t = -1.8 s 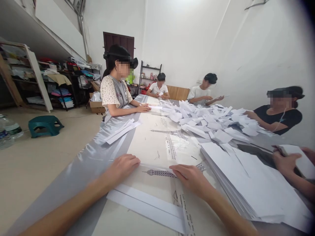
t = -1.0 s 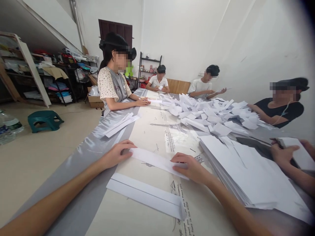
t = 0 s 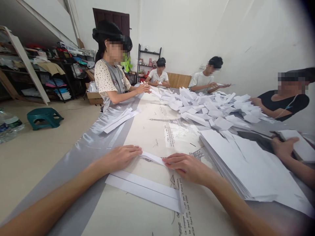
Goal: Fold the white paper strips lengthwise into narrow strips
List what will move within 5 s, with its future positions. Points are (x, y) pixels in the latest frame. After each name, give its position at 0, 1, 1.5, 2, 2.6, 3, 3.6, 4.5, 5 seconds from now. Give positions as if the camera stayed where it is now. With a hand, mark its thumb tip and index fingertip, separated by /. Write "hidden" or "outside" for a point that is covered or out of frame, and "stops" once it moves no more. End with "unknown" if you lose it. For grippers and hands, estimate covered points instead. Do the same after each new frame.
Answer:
left hand: (133, 154)/(143, 154) (139, 162)/(150, 159) (140, 162)/(148, 161) (137, 167)/(147, 160) (143, 166)/(148, 155) (141, 158)/(145, 152) (138, 153)/(144, 149) stops
right hand: (176, 166)/(162, 168) (164, 166)/(153, 164) (164, 166)/(153, 164) (164, 167)/(154, 165) (164, 169)/(154, 162) (164, 168)/(154, 159) (171, 168)/(158, 165) (178, 171)/(175, 179) unknown

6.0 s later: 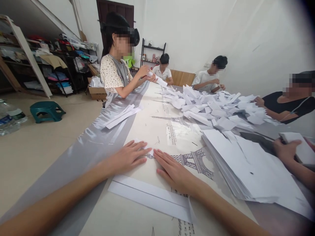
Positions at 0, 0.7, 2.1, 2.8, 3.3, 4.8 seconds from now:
white paper strip: (152, 153) (150, 150) (154, 153) (155, 158) (156, 159) (157, 154)
left hand: (146, 159)/(152, 150) (141, 152)/(145, 145) (142, 155)/(146, 147) (145, 155)/(149, 156) (150, 160)/(151, 163) (139, 150)/(141, 152)
right hand: (159, 170)/(152, 153) (158, 171)/(152, 154) (166, 160)/(161, 158) (166, 162)/(159, 159) (162, 162)/(160, 166) (177, 155)/(177, 162)

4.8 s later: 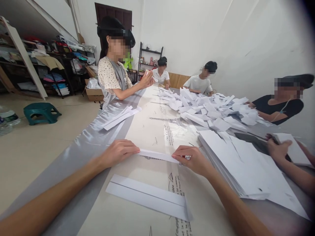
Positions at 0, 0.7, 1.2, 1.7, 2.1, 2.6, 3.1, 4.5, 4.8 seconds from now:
white paper strip: (154, 155) (154, 142) (155, 148) (154, 149) (156, 148) (155, 144) (155, 142) (152, 150) (151, 151)
left hand: (137, 151)/(139, 154) (129, 136)/(128, 140) (133, 140)/(130, 145) (126, 131)/(132, 140) (133, 143)/(136, 145) (130, 139)/(132, 140) (130, 138)/(131, 133) (129, 146)/(132, 146) (124, 140)/(131, 147)
right hand: (174, 156)/(174, 163) (187, 141)/(180, 141) (185, 143)/(180, 135) (182, 144)/(178, 148) (185, 141)/(180, 147) (183, 143)/(177, 144) (181, 145)/(179, 142) (176, 153)/(171, 149) (178, 153)/(171, 152)

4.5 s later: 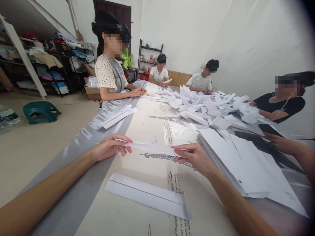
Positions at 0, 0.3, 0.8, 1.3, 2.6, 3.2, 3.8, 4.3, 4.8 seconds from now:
white paper strip: (151, 148) (150, 149) (152, 145) (150, 158) (149, 162) (150, 152) (149, 149) (154, 146) (155, 146)
left hand: (127, 145)/(131, 144) (123, 138)/(130, 145) (131, 142)/(134, 147) (140, 160)/(137, 164) (140, 163)/(131, 166) (134, 156)/(124, 164) (133, 152)/(125, 162) stops
right hand: (175, 151)/(171, 147) (177, 152)/(170, 150) (177, 148)/(173, 143) (165, 162)/(162, 159) (164, 163)/(163, 166) (170, 154)/(172, 163) (176, 145)/(179, 157) (186, 138)/(190, 150) (187, 137)/(191, 151)

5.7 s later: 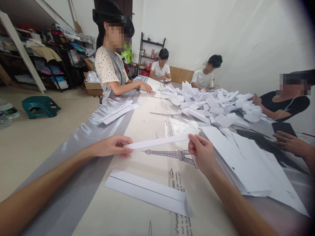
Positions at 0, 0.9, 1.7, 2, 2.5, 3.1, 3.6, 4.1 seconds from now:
white paper strip: (157, 142) (156, 142) (153, 147) (152, 141) (170, 130) (161, 142) (154, 152) (156, 153)
white paper strip with folded corner: (148, 191) (148, 191) (148, 191) (148, 191) (148, 191) (151, 175) (139, 162) (143, 158)
left hand: (134, 152)/(131, 154) (133, 142)/(123, 154) (132, 149)/(124, 155) (127, 131)/(119, 141) (128, 128)/(126, 135) (143, 179)/(145, 171) (143, 151)/(145, 144) (146, 146)/(149, 140)
right hand: (190, 135)/(193, 148) (189, 134)/(184, 135) (182, 140)/(180, 144) (179, 145)/(176, 141) (183, 141)/(178, 138) (176, 162)/(161, 157) (165, 176)/(155, 174) (159, 179)/(154, 177)

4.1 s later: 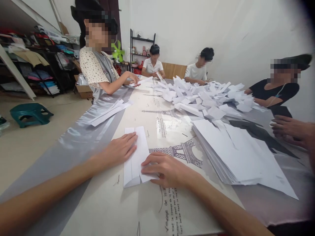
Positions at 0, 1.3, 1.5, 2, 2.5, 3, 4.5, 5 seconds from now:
right hand: (148, 178)/(143, 177) (151, 179)/(138, 169) (152, 179)/(137, 165) (151, 178)/(141, 182) (144, 194)/(145, 192) (148, 191)/(148, 196) (144, 179)/(140, 183) (144, 182)/(141, 185)

